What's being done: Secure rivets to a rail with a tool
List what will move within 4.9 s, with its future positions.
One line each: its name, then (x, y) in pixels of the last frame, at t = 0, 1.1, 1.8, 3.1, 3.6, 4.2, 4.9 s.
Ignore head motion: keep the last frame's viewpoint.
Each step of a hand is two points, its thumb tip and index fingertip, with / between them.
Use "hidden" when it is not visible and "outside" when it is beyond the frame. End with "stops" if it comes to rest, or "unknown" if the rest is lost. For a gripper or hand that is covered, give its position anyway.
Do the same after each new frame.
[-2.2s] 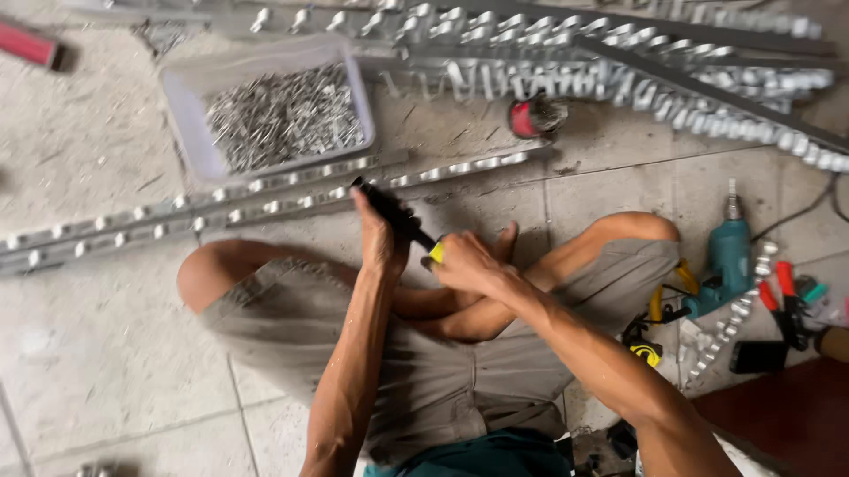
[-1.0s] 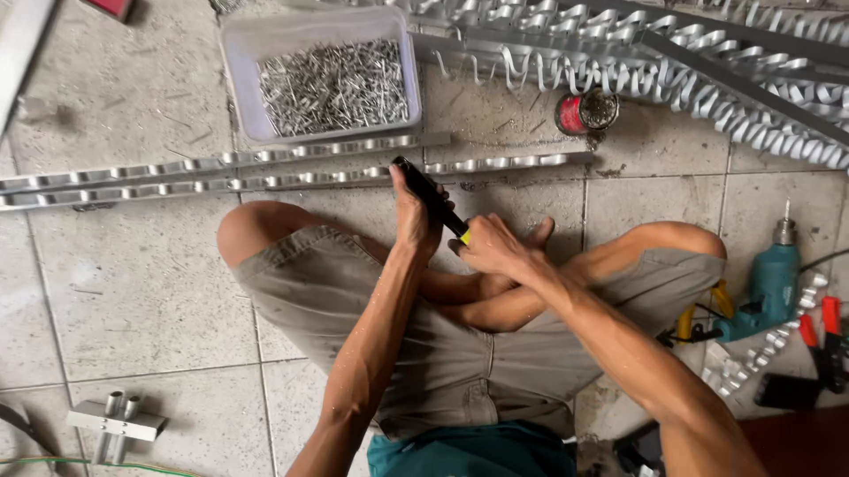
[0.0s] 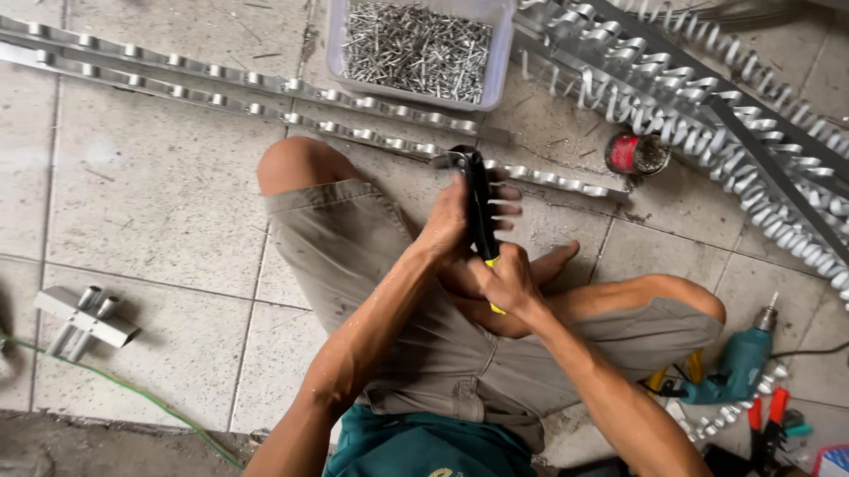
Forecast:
black hand riveter with yellow grips: (482, 219) (437, 247) (489, 240) (506, 213) (500, 190) (506, 188) (477, 202)
aluminium rail with wavy strip: (308, 123) (308, 123) (308, 123) (315, 131) (314, 128) (320, 131) (330, 125)
silver blind rivet: hidden hidden (627, 240) (455, 161) hidden hidden hidden
left hand: (461, 162)/(507, 173) (458, 255)/(436, 257) (508, 257)/(495, 235) (460, 170)/(458, 156) (460, 163)/(456, 154) (457, 168)/(453, 155) (455, 149)/(462, 181)
right hand: (474, 255)/(486, 274) (502, 49)/(514, 62) (621, 246)/(628, 241) (496, 216)/(508, 200) (496, 205)/(505, 189) (503, 201)/(513, 182) (486, 221)/(495, 148)

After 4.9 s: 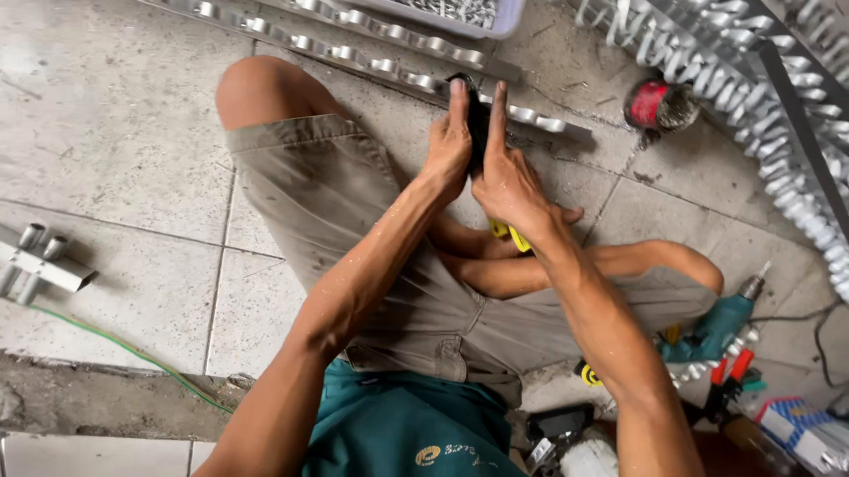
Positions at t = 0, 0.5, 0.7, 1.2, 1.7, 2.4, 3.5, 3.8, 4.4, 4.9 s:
black hand riveter with yellow grips: (480, 152) (485, 158) (488, 156) (489, 162) (492, 166) (483, 161) (455, 230) (485, 205) (541, 215) (604, 198)
silver blind rivet: hidden hidden hidden hidden hidden hidden hidden (643, 220) (599, 139) (574, 94)
left hand: (459, 85)/(465, 126) (467, 88)/(490, 131) (462, 87)/(490, 128) (458, 89)/(485, 129) (456, 89)/(482, 126) (432, 87)/(492, 111) (475, 244)/(451, 231) (512, 228)/(495, 199) (587, 247)/(535, 219) (467, 128)/(479, 85)
right hand: (488, 175)/(506, 88) (483, 202)/(503, 206) (487, 199)/(496, 195) (484, 207)/(515, 180) (491, 207)/(508, 211) (479, 188)/(491, 199) outside (658, 209)/(682, 208) (579, 262)/(669, 175) (568, 210)/(581, 187)

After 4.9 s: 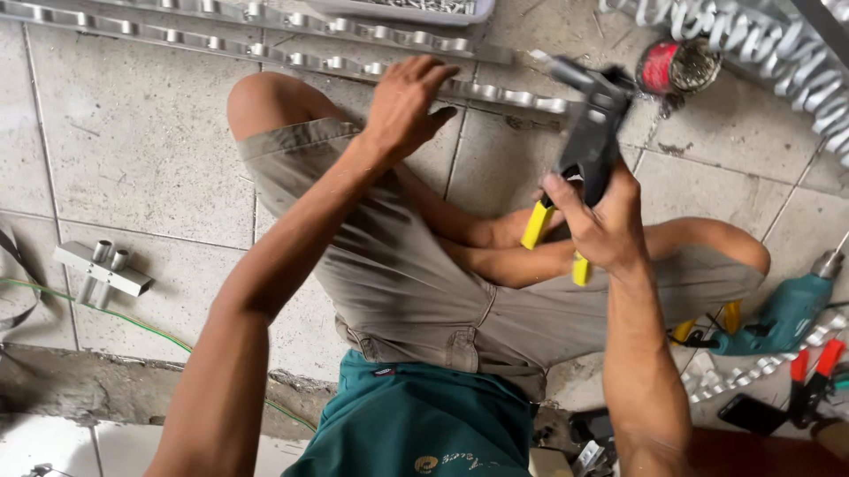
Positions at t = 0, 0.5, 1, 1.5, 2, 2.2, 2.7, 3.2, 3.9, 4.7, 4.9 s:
black hand riveter with yellow grips: (585, 162) (509, 143) (512, 128) (469, 131) (479, 135) (473, 127) (466, 133) (473, 138) (475, 142) (459, 152) (411, 121)
aluminium rail with wavy strip: (272, 54) (275, 53) (279, 53) (258, 42) stops
left hand: (455, 111)/(460, 66) (463, 88)/(458, 84) (447, 97)/(457, 52) (431, 59)/(467, 99) (432, 66)/(471, 101) (430, 69)/(466, 104) (424, 65)/(464, 96) (424, 68)/(464, 97) (427, 63)/(466, 101) (420, 93)/(481, 103) (417, 126)/(412, 104)
right hand: (548, 177)/(562, 153) (493, 143)/(512, 124) (503, 137)/(510, 105) (469, 187)/(488, 155) (466, 185)/(496, 193) (464, 183)/(485, 177) (469, 193)/(495, 198) (464, 186)/(491, 182) (477, 182)/(506, 149) (455, 199)/(470, 220) (442, 183)/(469, 211)

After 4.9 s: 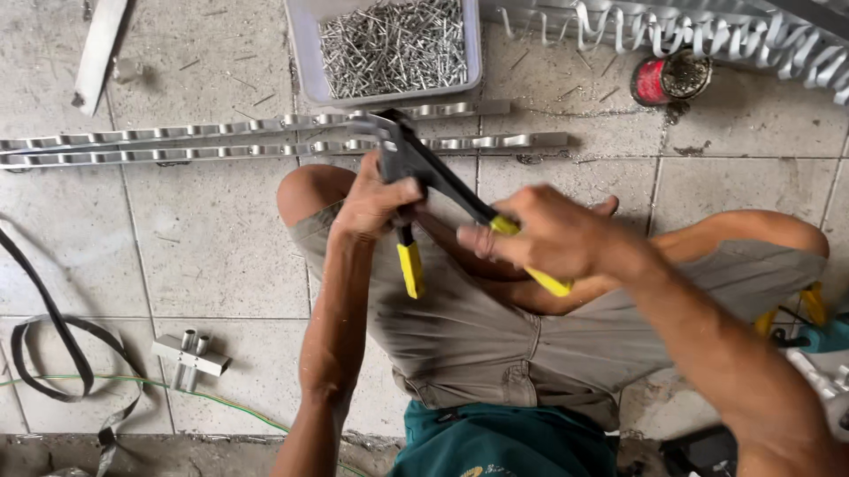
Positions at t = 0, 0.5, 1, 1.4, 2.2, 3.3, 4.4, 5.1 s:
black hand riveter with yellow grips: (431, 186) (428, 265) (442, 207) (499, 226) (579, 218) (491, 177) (497, 176) (501, 183)
silver blind rivet: hidden hidden (556, 59) (626, 217) (533, 122) hidden hidden hidden
left hand: (437, 189)/(429, 170) (427, 263)/(417, 265) (471, 220)/(422, 219) (526, 232)/(514, 218) (556, 211)/(547, 151) (462, 155)/(461, 151) (457, 133)/(495, 157) (455, 130)/(488, 154)
right hand: (466, 234)/(497, 252) (471, 57)/(446, 58) (568, 69)/(581, 88) (638, 214)/(648, 197) (544, 248)/(546, 223) (485, 194)/(499, 127) (508, 220)/(520, 220) (503, 221)/(535, 227)

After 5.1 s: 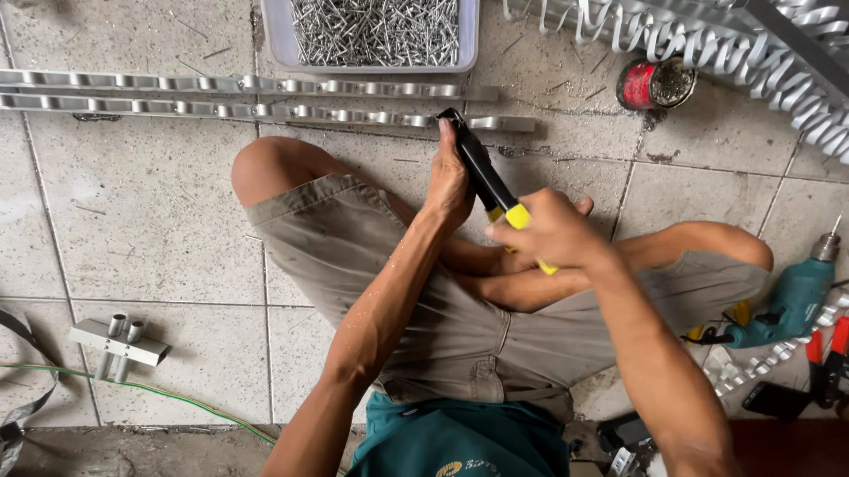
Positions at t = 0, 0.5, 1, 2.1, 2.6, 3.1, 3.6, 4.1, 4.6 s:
black hand riveter with yellow grips: (486, 179) (483, 169) (478, 168) (537, 186) (504, 269) (456, 260) (469, 217) (510, 227) (591, 209)
silver blind rivet: hidden hidden hidden hidden hidden outside (620, 228) (568, 167) (530, 122)
left hand: (442, 116)/(473, 145) (441, 110)/(476, 141) (436, 115)/(478, 144) (562, 168)/(555, 178) (516, 287)/(503, 250) (478, 271)/(465, 259) (501, 229)/(488, 207) (571, 249)/(529, 208) (473, 147)/(476, 117)
right hand: (485, 220)/(516, 227) (489, 219)/(509, 229) (485, 207)/(497, 211) (519, 243)/(521, 266) outside outside (629, 223)/(631, 205) (583, 252)/(625, 188) (561, 234)/(564, 213)

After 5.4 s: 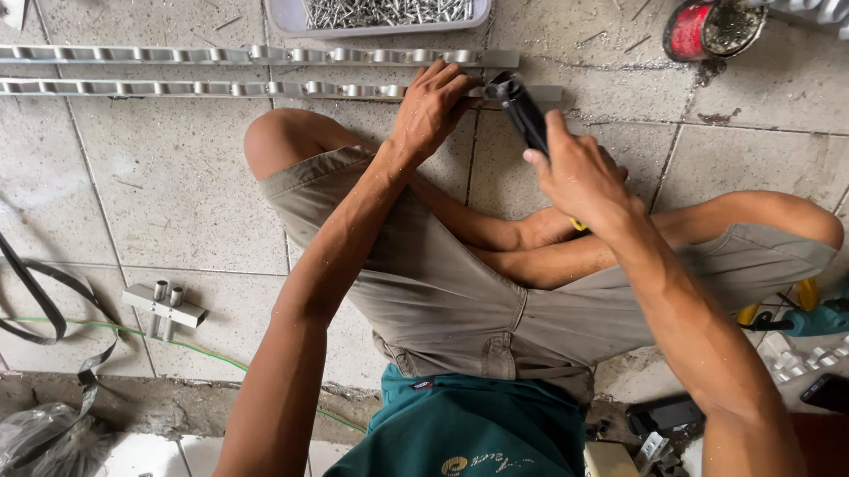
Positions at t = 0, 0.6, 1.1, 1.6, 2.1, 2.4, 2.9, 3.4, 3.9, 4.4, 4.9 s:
black hand riveter with yellow grips: (537, 135) (489, 116) (489, 138) (486, 130) (483, 137) (478, 136) (481, 141) (538, 177) (688, 101) (573, 38) (573, 38)
aluminium rail with wavy strip: (265, 89) (268, 87) (268, 87) (268, 87) (268, 87) (268, 87) (268, 87) (268, 87) (268, 87) (269, 66) (203, 69)
aluminium rail with wavy strip: (241, 54) (241, 54) (241, 54) (241, 54) (241, 54) (241, 54) (241, 54) (241, 54) (241, 54) (244, 51) (178, 47)
left hand: (479, 97)/(481, 82) (467, 121)/(444, 92) (439, 80)/(484, 106) (434, 82)/(483, 106) (431, 81)/(478, 104) (429, 83)/(474, 107) (414, 77)/(478, 92) (505, 99)/(571, 122) (498, 128)/(484, 91) (424, 78)/(433, 47) (356, 101)/(345, 63)
right hand: (531, 152)/(549, 138) (494, 147)/(502, 68) (489, 182)/(503, 179) (483, 185)/(513, 181) (480, 197)/(510, 184) (492, 187)/(511, 181) (486, 180)/(506, 177) (510, 211)/(533, 223) (646, 150)/(661, 181) (697, 15)/outside unknown

